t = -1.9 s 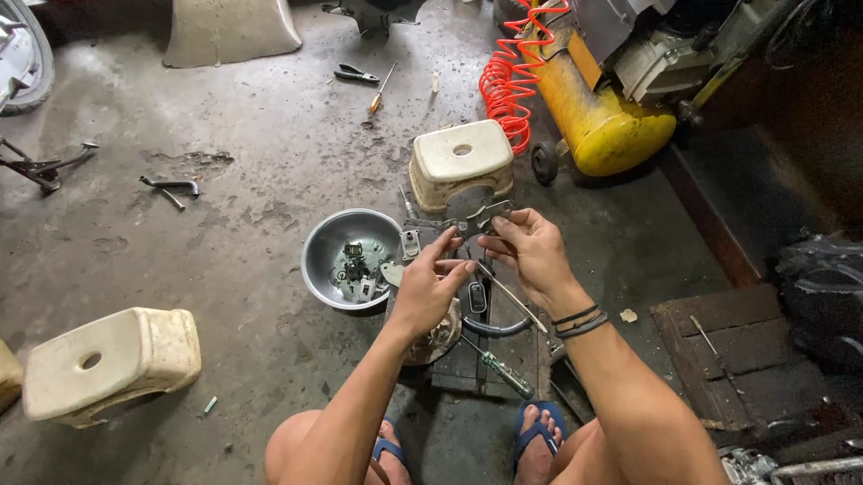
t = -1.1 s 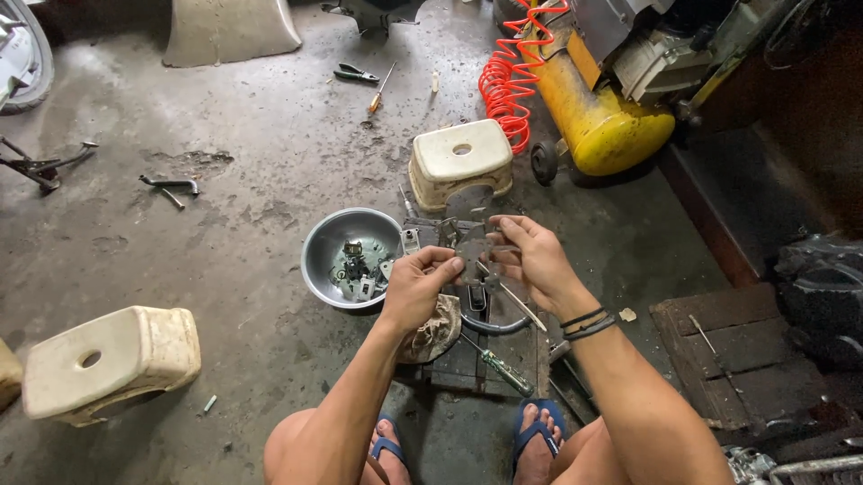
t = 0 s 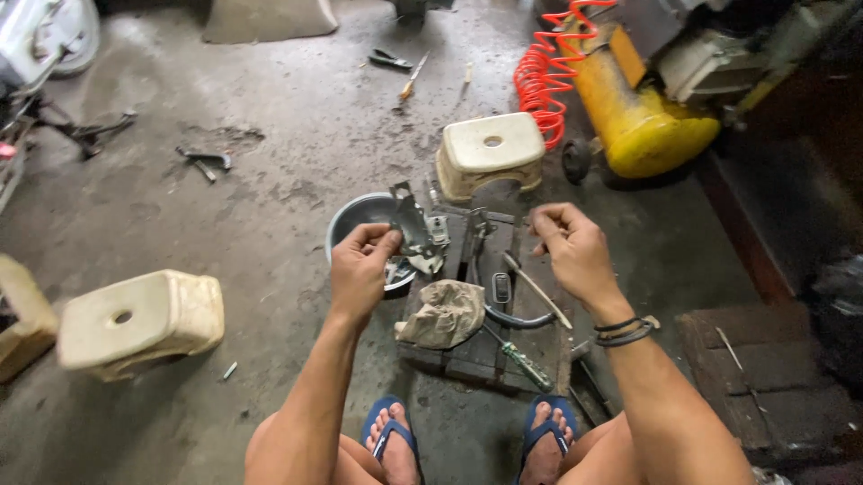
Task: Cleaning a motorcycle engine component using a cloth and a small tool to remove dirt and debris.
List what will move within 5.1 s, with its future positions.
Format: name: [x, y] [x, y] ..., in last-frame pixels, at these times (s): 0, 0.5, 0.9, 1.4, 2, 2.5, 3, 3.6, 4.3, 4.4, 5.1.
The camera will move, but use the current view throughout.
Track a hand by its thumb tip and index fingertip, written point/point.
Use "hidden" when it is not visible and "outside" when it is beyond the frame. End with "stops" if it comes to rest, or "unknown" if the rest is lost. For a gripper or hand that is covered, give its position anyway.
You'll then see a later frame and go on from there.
flat metal bracket: [409, 222] [320, 284] [313, 296] [318, 290] [310, 289] [311, 289] [333, 295] [368, 254] hidden hidden hidden
round metal bowl: [375, 242] [375, 242] [375, 242] [375, 242] [375, 242] [375, 242] [375, 242] [375, 242] [375, 245] [373, 256] [360, 389]
short thin dark tube: [529, 222] [435, 265] [431, 270] [452, 270] [453, 264] [452, 265] [434, 258] [514, 260] [487, 232] [490, 235] [479, 356]
left hand: [398, 234]/[395, 228] [310, 296]/[310, 293] [302, 314]/[301, 310] [307, 308]/[307, 303] [298, 308]/[299, 306] [298, 309]/[298, 305] [322, 304]/[319, 300] [369, 260]/[367, 267] [353, 286]/[351, 286] [352, 298]/[352, 300] [354, 448]/[353, 452]
right hand: [537, 215]/[533, 218] [448, 262]/[440, 249] [442, 270]/[437, 257] [455, 263]/[451, 249] [452, 248]/[449, 235] [459, 245]/[453, 233] [444, 256]/[443, 243] [501, 269]/[496, 256] [479, 236]/[478, 226] [485, 242]/[484, 231] [456, 353]/[449, 346]

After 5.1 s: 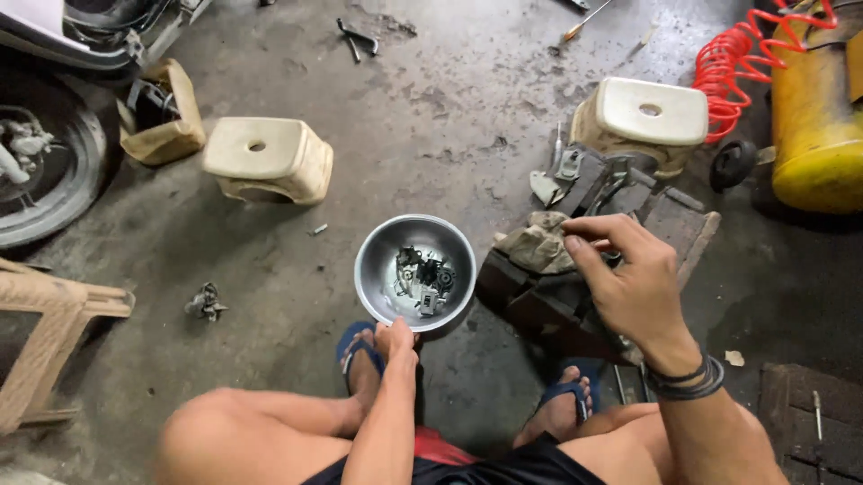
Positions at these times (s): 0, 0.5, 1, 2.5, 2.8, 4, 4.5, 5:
round metal bowl: [415, 272] [415, 286] [406, 288] stops
left hand: [394, 318]/[390, 322] [395, 333]/[389, 336] [366, 294]/[356, 292] [465, 303]/[437, 269] [461, 302]/[431, 273] [458, 303]/[426, 278] [437, 291]/[429, 278] [416, 282]/[429, 274]
right hand: [570, 235]/[566, 225] [442, 298]/[444, 289] [446, 297]/[439, 291] [470, 274]/[462, 287] [467, 270]/[451, 280] [469, 273]/[444, 279] [462, 269]/[447, 271] [458, 268]/[447, 271]

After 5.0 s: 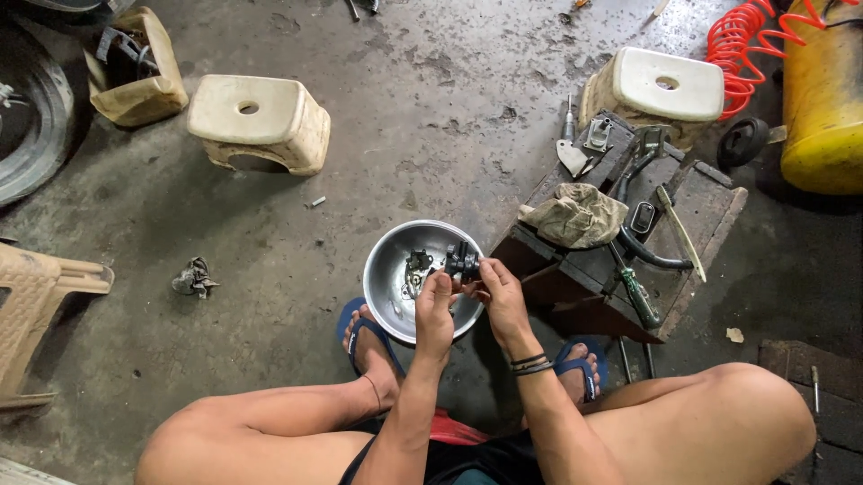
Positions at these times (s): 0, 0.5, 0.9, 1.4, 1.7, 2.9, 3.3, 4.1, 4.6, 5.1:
black valve component: [461, 265] [456, 271] [438, 273] [439, 279] [439, 279] [457, 301] [442, 274] stops
left hand: [441, 273]/[452, 267] [438, 271]/[442, 261] [425, 261]/[423, 259] [439, 280]/[426, 282] [452, 285]/[449, 292] [422, 285]/[417, 294] [420, 286]/[417, 295] [420, 275]/[417, 287] [454, 268]/[449, 255] [478, 263]/[471, 245]
right hand: [483, 262]/[470, 265] [473, 270]/[465, 254] [464, 274]/[462, 255] [459, 290]/[467, 277] [459, 299]/[464, 290] [462, 287]/[475, 296] [465, 290]/[469, 285] [468, 294]/[470, 290] [468, 288]/[468, 284] [473, 282]/[465, 274]

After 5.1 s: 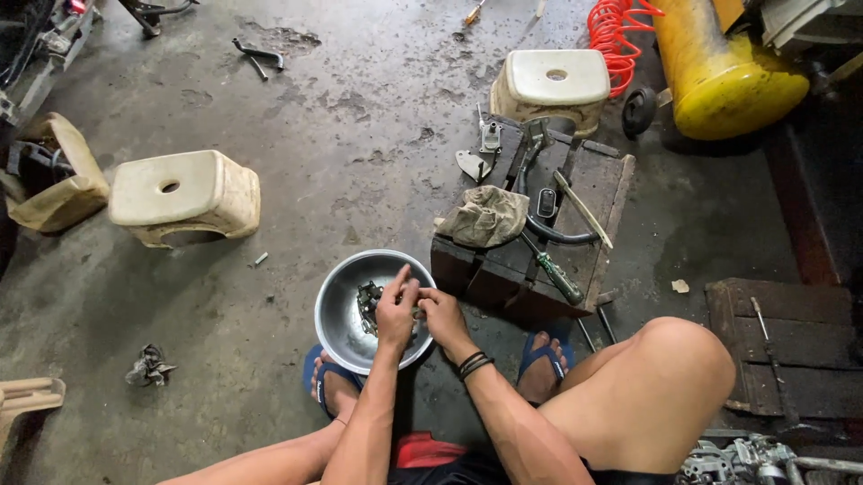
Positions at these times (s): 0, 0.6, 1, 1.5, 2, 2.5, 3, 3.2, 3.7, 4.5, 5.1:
dirty beige cloth: [483, 217] [483, 217] [453, 198] [436, 195] [518, 188] [717, 207] [748, 256] [730, 250] [690, 165] [594, 182] [591, 171]
green-handled screwdriver: [553, 271] [553, 271] [544, 259] [596, 177] [589, 148] [663, 177] stops
curved black rubber hose: [533, 224] [533, 224] [533, 224] [533, 224] [533, 224] [533, 224] [533, 224] [533, 224] [518, 220] [524, 207] [485, 192]
metal pipe fitting: [534, 133] [534, 133] [534, 133] [534, 133] [534, 133] [534, 133] [534, 133] [534, 133] [534, 133] [564, 118] [558, 173]
left hand: [416, 283]/[408, 267] [454, 248]/[433, 214] [424, 206]/[422, 195] [429, 206]/[415, 214] [486, 189]/[482, 177] [702, 223]/[700, 185] [712, 245]/[727, 235] [686, 263]/[703, 240] [527, 198]/[509, 196] [534, 176]/[526, 149] [485, 205]/[493, 178]
right hand: [420, 301]/[412, 296] [468, 247]/[453, 223] [544, 270]/[568, 256] [602, 197]/[617, 193] [592, 162]/[591, 156] [720, 207]/[727, 202] [728, 263]/[745, 234] [725, 249]/[740, 224] [685, 178]/[710, 157] [599, 186]/[607, 162] [593, 149]/[604, 127]

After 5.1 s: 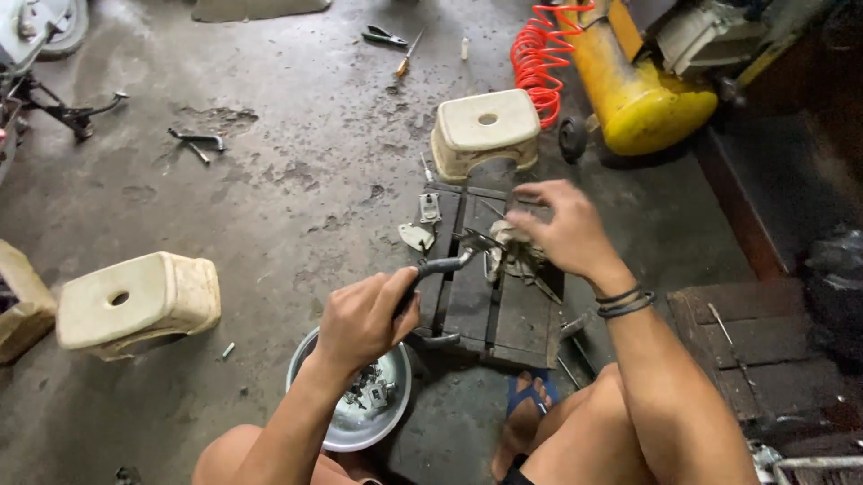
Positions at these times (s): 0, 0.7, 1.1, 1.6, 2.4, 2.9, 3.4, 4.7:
curved black rubber hose: [411, 280] [394, 269] [413, 288] [420, 283] [395, 294] [344, 277] [322, 261] [338, 273]
metal pipe fitting: [479, 248] [453, 266] [442, 276] [439, 274] [434, 270] [515, 213] [521, 205] [511, 210]
left hand: [413, 294]/[414, 268] [394, 286]/[392, 248] [428, 296]/[408, 289] [435, 289]/[407, 291] [421, 280]/[420, 302] [357, 270]/[352, 280] [331, 267]/[331, 257] [340, 276]/[346, 272]
right hand: [509, 215]/[517, 189] [435, 238]/[437, 267] [427, 255]/[421, 278] [421, 252]/[448, 270] [425, 282]/[437, 262] [519, 191]/[508, 210] [525, 182]/[514, 195] [514, 189]/[509, 207]

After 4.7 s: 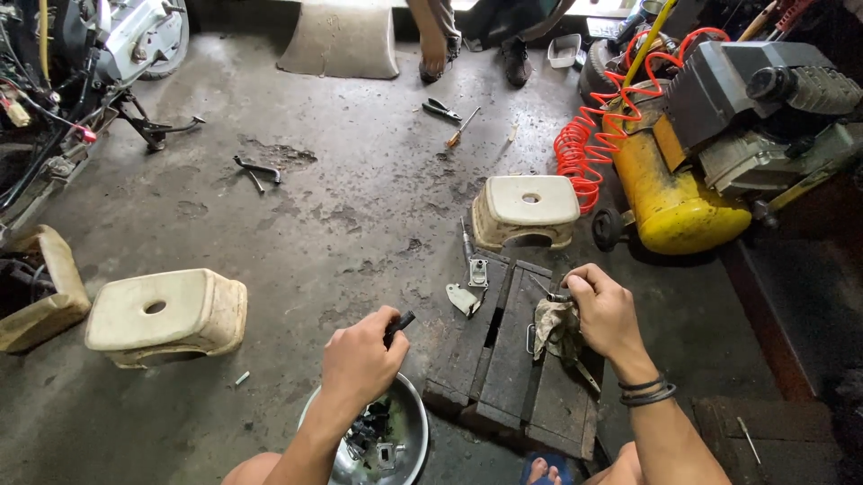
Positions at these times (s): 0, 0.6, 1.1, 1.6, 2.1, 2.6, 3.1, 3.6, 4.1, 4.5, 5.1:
curved black rubber hose: [394, 327] [400, 325] [423, 324] [455, 323] [465, 337] [462, 334] [457, 335] stops
metal pipe fitting: [564, 295] [540, 306] [509, 320] [503, 333] [502, 358] [502, 355] [495, 356] hidden hidden hidden hidden
left hand: [397, 331]/[400, 328] [406, 330]/[407, 316] [429, 332]/[431, 312] [451, 335]/[455, 318] [472, 346]/[464, 336] [467, 340]/[465, 326] [462, 341]/[456, 328] [459, 342]/[455, 334] [461, 341]/[457, 334] [464, 343]/[458, 321] [462, 349]/[452, 341]
right hand: [575, 277]/[566, 292] [545, 286]/[541, 299] [508, 305]/[510, 309] [510, 312]/[495, 311] [484, 336]/[482, 328] [489, 330]/[488, 332] [478, 334]/[485, 331] stops

